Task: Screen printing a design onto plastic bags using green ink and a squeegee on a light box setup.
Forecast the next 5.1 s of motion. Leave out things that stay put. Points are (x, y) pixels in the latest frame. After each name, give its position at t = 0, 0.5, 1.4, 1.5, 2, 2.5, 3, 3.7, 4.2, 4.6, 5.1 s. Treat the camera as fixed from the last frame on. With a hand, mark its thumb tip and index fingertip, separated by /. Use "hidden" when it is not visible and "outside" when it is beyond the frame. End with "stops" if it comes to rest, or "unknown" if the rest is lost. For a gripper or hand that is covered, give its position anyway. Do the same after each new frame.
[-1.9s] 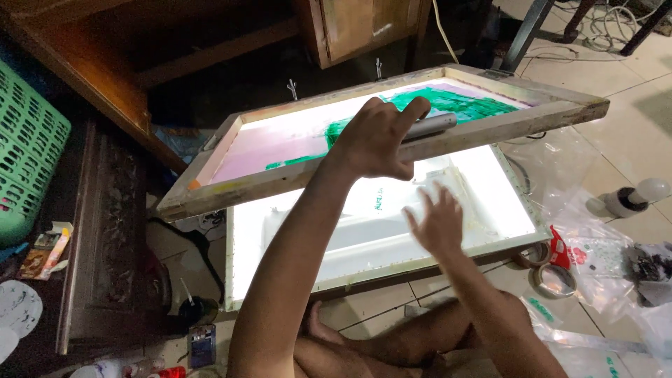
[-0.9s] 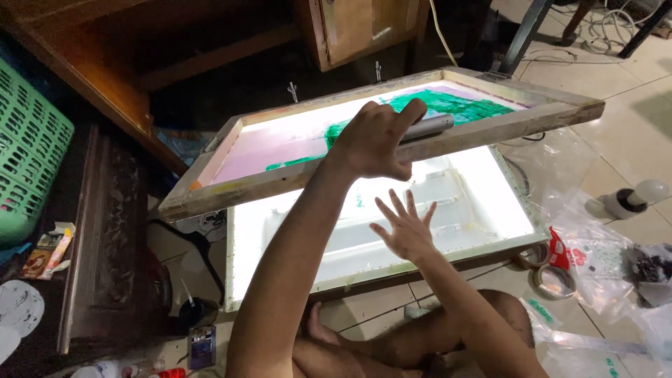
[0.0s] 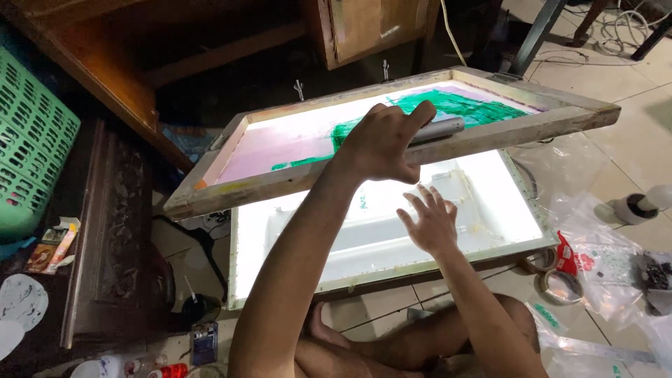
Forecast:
wooden screen printing frame with green ink: (380, 129) (381, 128) (374, 131) (374, 131) (375, 131) (376, 130) (376, 131) (375, 132) (375, 134) (373, 140) (375, 163)
small metal squeegee with black blade: (434, 130) (430, 128) (429, 130) (429, 130) (428, 131) (429, 130) (429, 131) (429, 133) (428, 135) (425, 157) (415, 207)
left hand: (405, 168)/(424, 122) (402, 165)/(419, 120) (401, 167)/(418, 122) (401, 167)/(418, 122) (400, 168)/(421, 119) (401, 168)/(423, 120) (402, 169)/(421, 122) (402, 168)/(419, 123) (402, 170)/(420, 125) (401, 188)/(417, 149) (401, 227)/(419, 214)
right hand: (399, 209)/(406, 197) (397, 201)/(404, 187) (398, 199)/(400, 189) (397, 199)/(400, 188) (397, 198)/(401, 188) (398, 198)/(402, 189) (398, 198)/(402, 188) (398, 198)/(401, 188) (406, 194)/(407, 183) (467, 199)/(483, 192) (456, 256)/(464, 240)

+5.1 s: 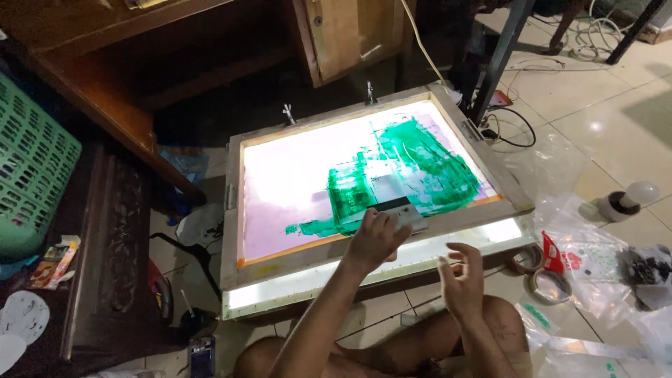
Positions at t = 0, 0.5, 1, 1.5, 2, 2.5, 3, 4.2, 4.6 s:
wooden screen printing frame with green ink: (359, 176) (353, 185) (349, 184) (349, 184) (349, 184) (350, 182) (349, 183) (336, 187) (336, 187)
small metal squeegee with black blade: (399, 216) (392, 225) (395, 220) (393, 230) (414, 178) (389, 208) (381, 210) (454, 167) (439, 172)
left hand: (387, 236)/(403, 223) (387, 245)/(396, 237) (392, 249)/(393, 235) (394, 262)/(396, 253) (338, 260)/(325, 254) (356, 261)/(351, 257) (369, 258)/(365, 259) (366, 262)/(365, 251) (368, 259)/(364, 256)
right hand: (440, 261)/(447, 246) (412, 234)/(426, 234) (408, 242)/(417, 243) (404, 243)/(411, 248) (418, 188)/(428, 177) (403, 209)/(404, 209) (396, 213)/(393, 212) (457, 169)/(473, 154) (440, 180)/(451, 171)

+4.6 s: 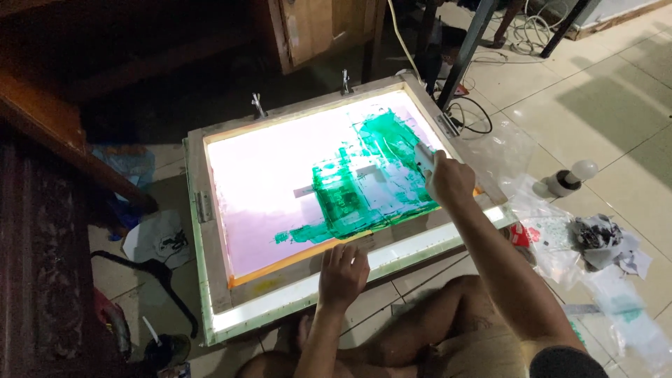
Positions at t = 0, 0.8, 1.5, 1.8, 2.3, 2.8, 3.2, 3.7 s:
wooden screen printing frame with green ink: (327, 182) (339, 177) (338, 179) (339, 176) (341, 178) (338, 179) (341, 176) (345, 171)
small metal squeegee with black blade: (426, 163) (336, 178) (307, 185) (369, 159) (368, 172) (368, 192) (344, 168) (343, 187)
right hand: (429, 171)/(438, 161) (341, 178)/(349, 167) (305, 195)/(310, 185) (371, 160)/(382, 146) (383, 179)/(381, 174) (380, 197)/(382, 192) (359, 171)/(352, 159) (352, 184)/(352, 181)

